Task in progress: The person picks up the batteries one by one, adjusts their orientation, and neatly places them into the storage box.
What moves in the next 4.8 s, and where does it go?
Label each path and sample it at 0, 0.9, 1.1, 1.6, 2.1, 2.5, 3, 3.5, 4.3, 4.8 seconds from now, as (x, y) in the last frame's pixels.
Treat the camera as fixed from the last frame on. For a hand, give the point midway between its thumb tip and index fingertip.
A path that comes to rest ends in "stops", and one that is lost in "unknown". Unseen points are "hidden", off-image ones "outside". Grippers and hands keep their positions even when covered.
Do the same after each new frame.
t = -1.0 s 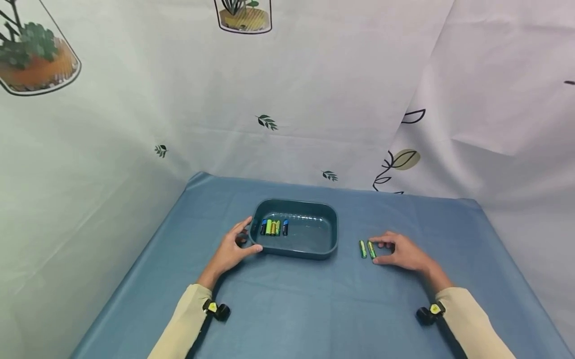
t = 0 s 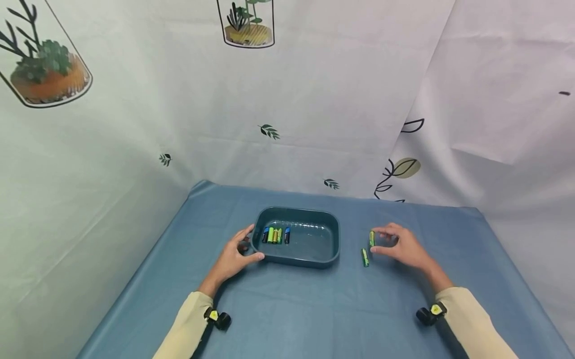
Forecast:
green and yellow battery: (372, 239) (340, 220) (331, 218) (315, 219) (306, 219) (302, 221) (294, 225) (293, 229) (292, 231) (292, 234)
right hand: (369, 243) (336, 223) (327, 221) (311, 222) (301, 222) (297, 224) (289, 229) (286, 231) (285, 234) (285, 237)

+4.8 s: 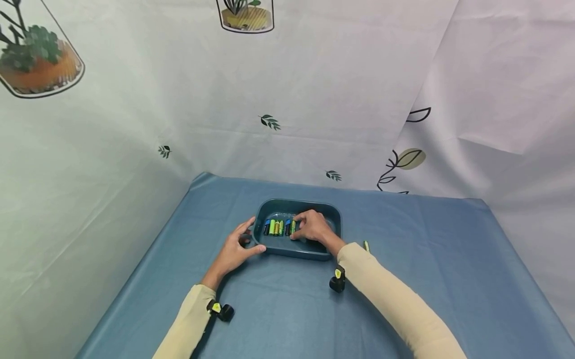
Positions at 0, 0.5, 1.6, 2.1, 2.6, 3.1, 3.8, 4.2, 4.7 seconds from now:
right hand: (287, 231) (286, 230) (326, 216) (351, 225) (367, 242) (368, 250) stops

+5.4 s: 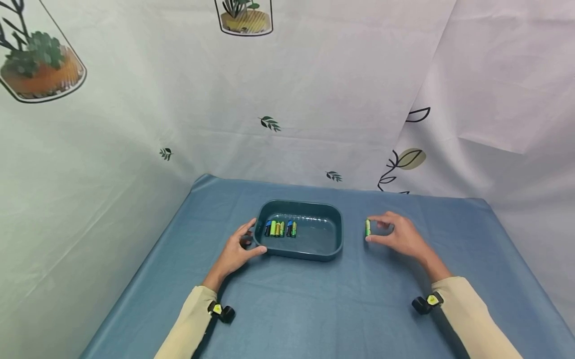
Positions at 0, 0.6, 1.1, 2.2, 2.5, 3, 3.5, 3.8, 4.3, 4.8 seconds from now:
green and yellow battery: (367, 228) (356, 215) (337, 210) (310, 212) (306, 212) (302, 217) (300, 223) (298, 224) stops
right hand: (365, 231) (352, 217) (334, 214) (305, 215) (301, 215) (297, 219) (293, 225) (293, 226) stops

